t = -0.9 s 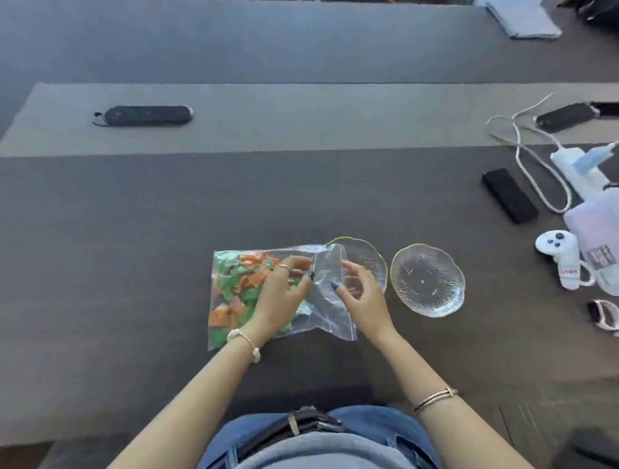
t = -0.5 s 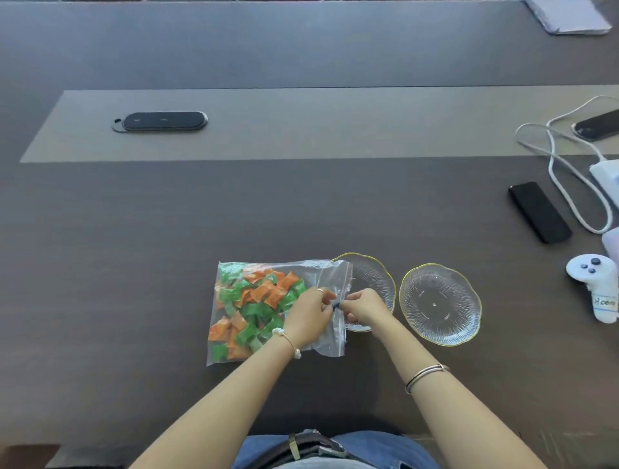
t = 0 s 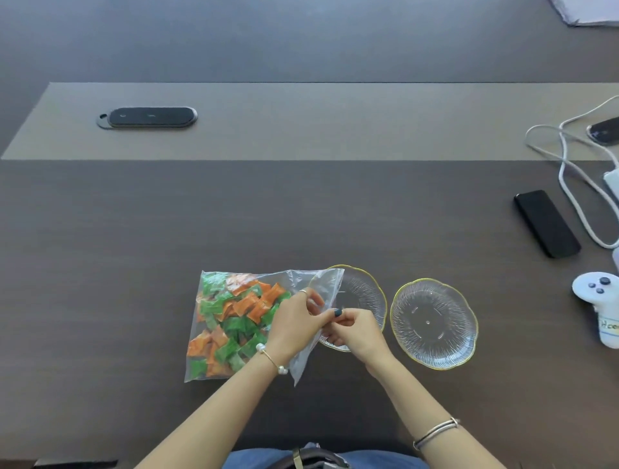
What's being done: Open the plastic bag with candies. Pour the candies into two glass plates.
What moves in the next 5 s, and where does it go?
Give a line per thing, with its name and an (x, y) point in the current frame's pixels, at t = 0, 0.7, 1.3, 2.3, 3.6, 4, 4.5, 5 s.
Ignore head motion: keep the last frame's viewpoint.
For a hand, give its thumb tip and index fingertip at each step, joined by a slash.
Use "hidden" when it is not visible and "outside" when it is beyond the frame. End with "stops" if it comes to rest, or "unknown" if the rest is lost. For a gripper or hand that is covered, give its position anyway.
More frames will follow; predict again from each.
clear plastic zip bag: (261, 324) (265, 326) (268, 329) (273, 326) (286, 297) (260, 301) (252, 301) (356, 314)
left hand: (334, 308)/(322, 306) (321, 322)/(332, 329) (327, 322)/(332, 325) (251, 288)/(252, 299) (235, 244)/(235, 255) (196, 253)/(195, 264) (179, 263)/(176, 272) (283, 270)/(286, 278)
right hand: (326, 326)/(324, 328) (325, 328)/(320, 327) (326, 319)/(328, 334) (345, 318)/(358, 306) (365, 286)/(360, 280) (355, 277)/(345, 275) (352, 268)/(341, 263) (472, 283)/(460, 277)

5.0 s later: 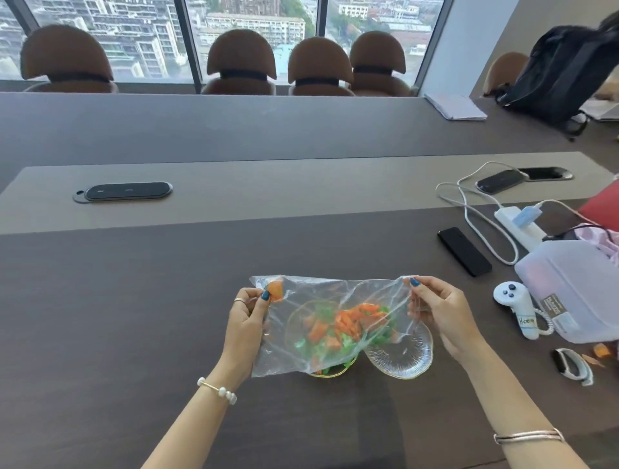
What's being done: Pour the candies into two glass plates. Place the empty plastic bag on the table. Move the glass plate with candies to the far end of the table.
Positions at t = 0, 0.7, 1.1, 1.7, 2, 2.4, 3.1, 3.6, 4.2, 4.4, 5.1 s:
clear plastic zip bag: (329, 322) (387, 326) (390, 315) (395, 310) (391, 306) (364, 320) (172, 335) (167, 355) (152, 358) stops
left hand: (265, 294)/(268, 299) (366, 293)/(377, 276) (413, 276)/(398, 242) (418, 271)/(405, 255) (388, 268)/(391, 249) (296, 314)/(302, 294) (87, 340)/(95, 326) (99, 378)/(81, 353) (294, 353)/(285, 342) (304, 353)/(290, 342) (297, 363)/(291, 355)
right hand: (410, 285)/(401, 281) (434, 305)/(428, 305) (431, 303)/(428, 305) (439, 296)/(437, 302) (445, 291)/(440, 293) (432, 283)/(427, 286) (228, 280)/(231, 283) (224, 322)/(232, 318) (410, 317)/(412, 309) (439, 331)/(440, 322) (429, 345)/(420, 331)

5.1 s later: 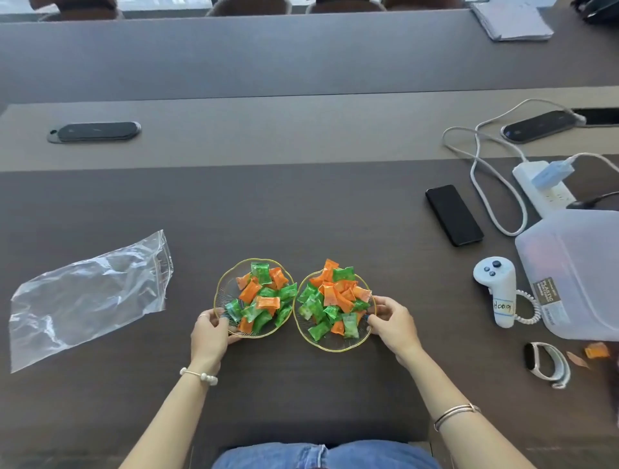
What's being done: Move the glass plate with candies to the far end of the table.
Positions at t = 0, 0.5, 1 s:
gold-rimmed glass plate: (254, 299) (240, 178) (248, 123)
gold-rimmed glass plate: (335, 309) (313, 175) (304, 121)
left hand: (223, 320)/(223, 312) (216, 201)/(217, 198) (234, 138)/(237, 137)
right hand: (369, 320)/(363, 303) (336, 195)/(340, 183) (317, 135)/(325, 130)

